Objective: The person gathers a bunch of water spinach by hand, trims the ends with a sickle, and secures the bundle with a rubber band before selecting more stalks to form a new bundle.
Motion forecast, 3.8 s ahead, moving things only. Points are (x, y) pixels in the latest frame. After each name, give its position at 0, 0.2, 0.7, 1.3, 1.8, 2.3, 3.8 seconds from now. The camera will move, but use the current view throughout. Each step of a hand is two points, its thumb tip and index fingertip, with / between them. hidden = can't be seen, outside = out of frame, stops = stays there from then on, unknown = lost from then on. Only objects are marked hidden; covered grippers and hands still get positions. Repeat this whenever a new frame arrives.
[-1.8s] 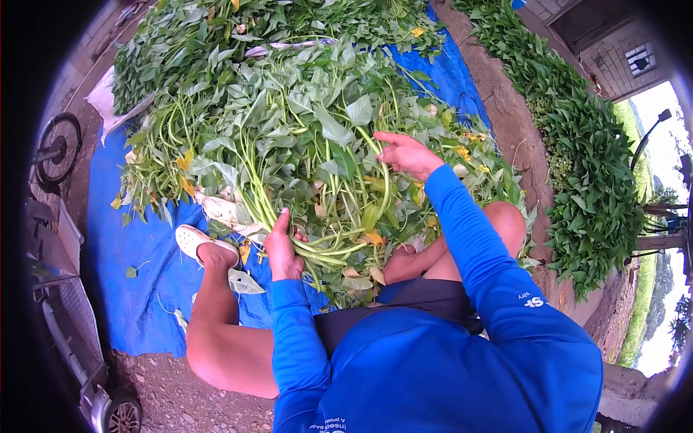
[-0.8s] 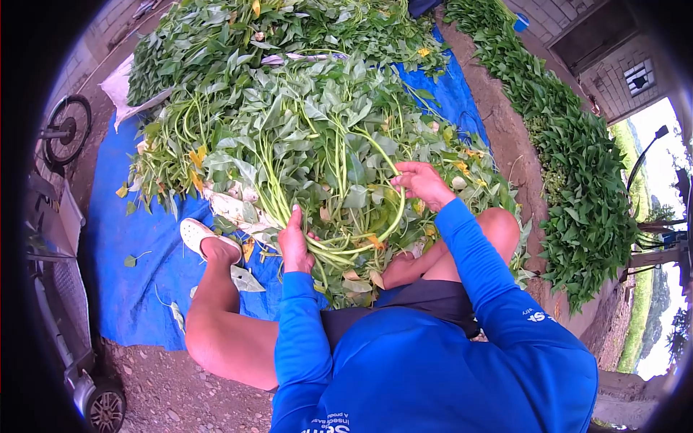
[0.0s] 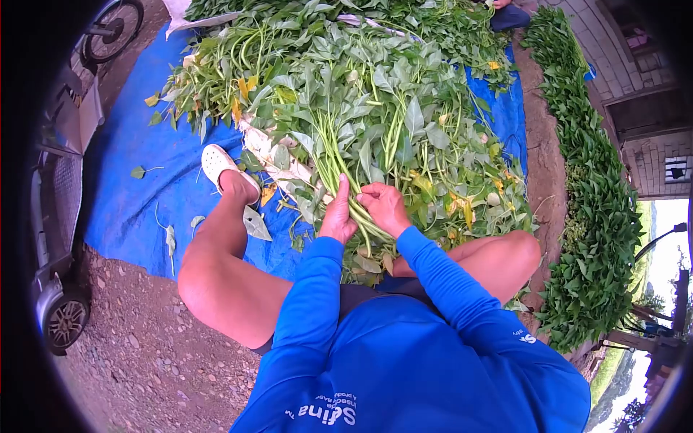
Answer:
bunch of water spinach: (330, 162) (328, 170) (327, 141) (337, 137) (331, 150) (328, 168) (303, 146)
water spinach stalk: hidden hidden (396, 129) (484, 116) (457, 92) (349, 172) hidden
left hand: (342, 175)/(358, 182) (351, 187)/(354, 193) (353, 176)/(350, 183) (360, 170)/(356, 177) (358, 175)/(355, 182) (351, 185)/(351, 191) (331, 163)/(331, 176)
right hand: (360, 197)/(362, 191) (354, 207)/(353, 202) (395, 135)/(399, 137) (490, 133)/(482, 127) (467, 140)/(464, 130) (367, 204)/(365, 208) (404, 220)/(401, 221)

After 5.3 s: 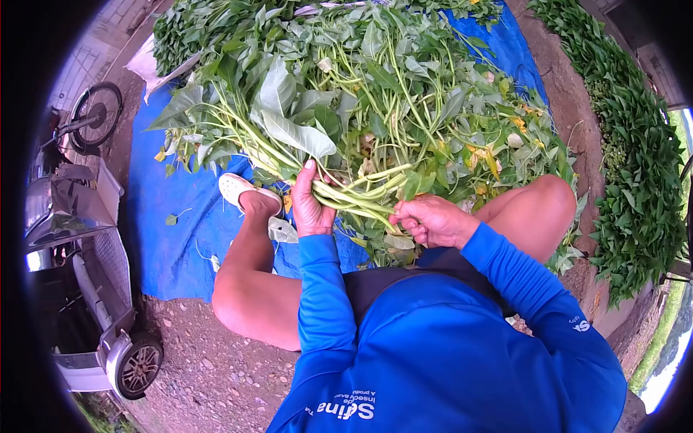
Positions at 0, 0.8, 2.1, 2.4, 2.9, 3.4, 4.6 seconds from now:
bunch of water spinach: (271, 149) (273, 144) (308, 128) (311, 130) (313, 140) (317, 146) (289, 147)
water spinach stalk: hidden hidden (435, 61) (466, 50) (451, 64) (387, 57) hidden
left hand: (307, 162)/(313, 166) (313, 155)/(315, 156) (346, 152)/(344, 157) (348, 155)/(349, 159) (352, 160)/(351, 167) (354, 161)/(355, 166) (323, 157)/(320, 162)
right hand: (399, 213)/(394, 221) (383, 173)/(373, 170) (450, 83)/(446, 90) (494, 76)/(487, 71) (488, 99)/(478, 90) (431, 120)/(430, 103) (477, 152)/(475, 142)

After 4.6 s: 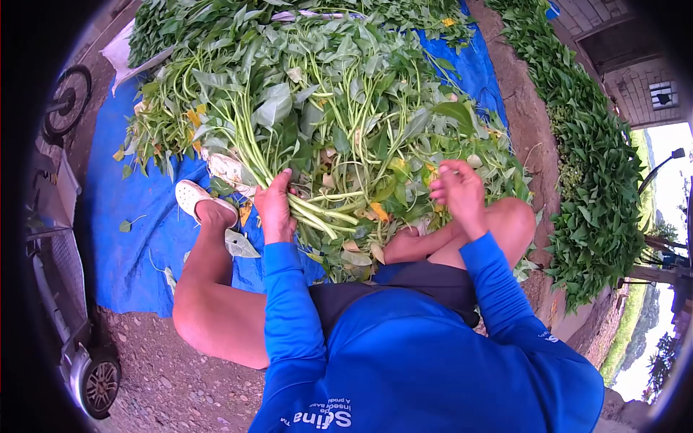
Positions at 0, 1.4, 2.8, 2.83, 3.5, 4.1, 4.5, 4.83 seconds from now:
bunch of water spinach: (254, 157) (265, 153) (276, 157) (277, 157) (286, 170) (286, 163) stops
water spinach stalk: hidden (389, 126) (444, 78) (441, 76) hidden hidden hidden hidden
left hand: (288, 170)/(284, 175) (297, 178)/(291, 182) (309, 182)/(306, 189) (309, 182)/(306, 188) (316, 186)/(314, 192) (318, 185)/(307, 186) (317, 190)/(306, 189) (318, 189)/(310, 185)
right hand: (441, 172)/(440, 162) (394, 152)/(391, 144) (466, 124)/(464, 121) (462, 126)/(460, 122) (327, 222)/(322, 212) (415, 148)/(422, 136) (284, 117)/(287, 121) (310, 136)/(310, 133)

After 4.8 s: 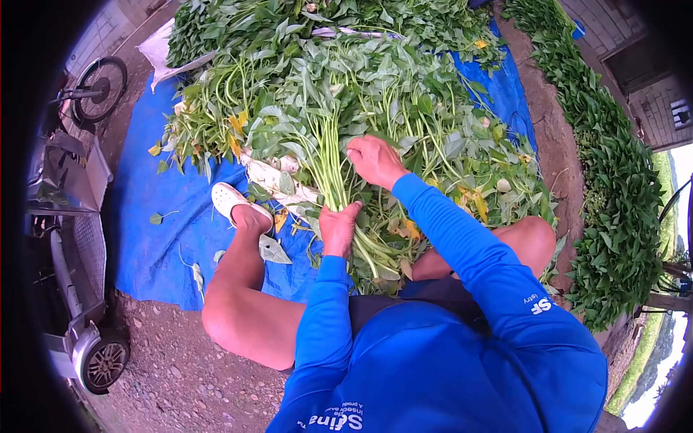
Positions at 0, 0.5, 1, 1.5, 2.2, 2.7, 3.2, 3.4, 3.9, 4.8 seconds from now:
bunch of water spinach: (330, 176) (329, 175) (318, 172) (309, 169) (316, 158) (327, 160) (333, 174) (336, 175) (340, 177) (344, 170)
water spinach stalk with a yellow leaf: hidden hidden hidden hidden (440, 151) (485, 93) (448, 89) (370, 149) hidden hidden
left hand: (358, 203)/(350, 199) (359, 206)/(349, 202) (344, 192)/(342, 199) (338, 189)/(335, 196) (347, 189)/(341, 194) (356, 188)/(351, 194) (363, 192)/(356, 196) (363, 188)/(360, 195) (366, 198)/(363, 201) (369, 201)/(366, 193)
right hand: (353, 153)/(352, 150) (346, 179)/(346, 175) (489, 110)/(495, 102) (392, 244)/(391, 241) (449, 166)/(456, 164) (511, 110)/(502, 116) (482, 150)/(478, 138) (408, 207)/(403, 198) (386, 240)/(384, 238) (367, 173)/(367, 174)

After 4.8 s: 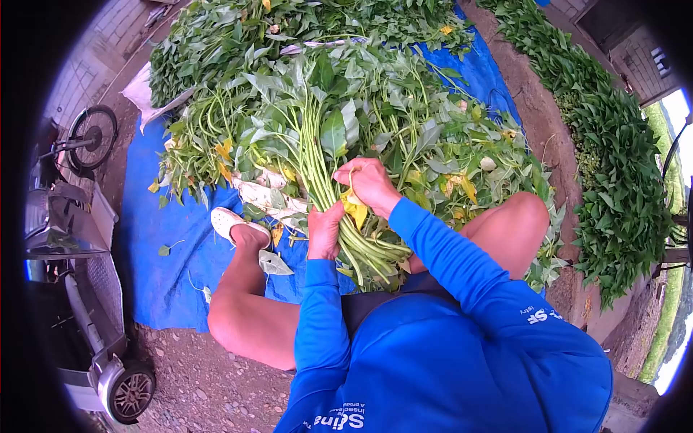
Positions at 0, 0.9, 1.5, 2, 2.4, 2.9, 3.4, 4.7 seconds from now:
bunch of water spinach: (316, 175) (279, 173) (285, 167) (281, 171) (286, 169) (307, 174) (318, 188) (305, 173)
water spinach stalk: hidden hidden (410, 148) (400, 128) (395, 101) (322, 161) hidden hidden
left hand: (344, 200)/(341, 194) (312, 184)/(313, 195) (317, 186)/(318, 195) (313, 190)/(314, 200) (320, 196)/(316, 199) (336, 191)/(338, 198) (343, 202)/(341, 206) (336, 203)/(327, 207)
right hand: (336, 174)/(338, 176) (451, 148)/(452, 142) (405, 179)/(413, 180) (433, 163)/(429, 153) (434, 149)/(431, 140) (360, 200)/(358, 191) (359, 222)/(355, 228) (406, 151)/(406, 140)

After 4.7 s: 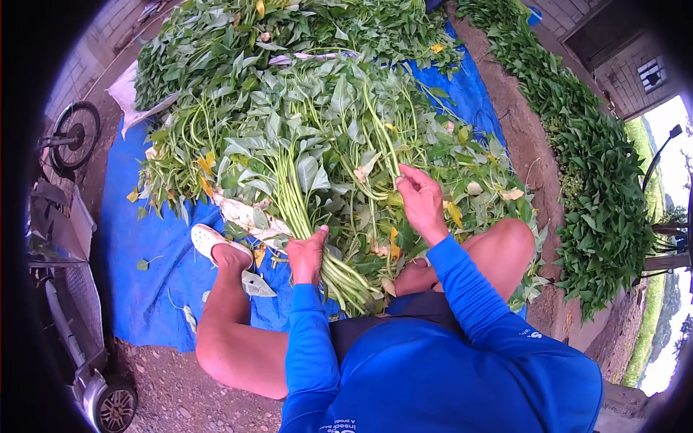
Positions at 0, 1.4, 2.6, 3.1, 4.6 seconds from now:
bunch of water spinach: (292, 197) (289, 207) (252, 195) (276, 189) (302, 200)
water spinach stalk: hidden hidden (343, 125) (379, 84) hidden
left hand: (324, 230)/(314, 232) (322, 225)/(321, 222) (290, 216)/(286, 211) (314, 214)/(308, 208) (322, 217)/(329, 222)
right hand: (400, 180)/(399, 168) (355, 258)/(356, 253) (359, 146)/(358, 146) (400, 131)/(404, 121) (344, 238)/(346, 234)

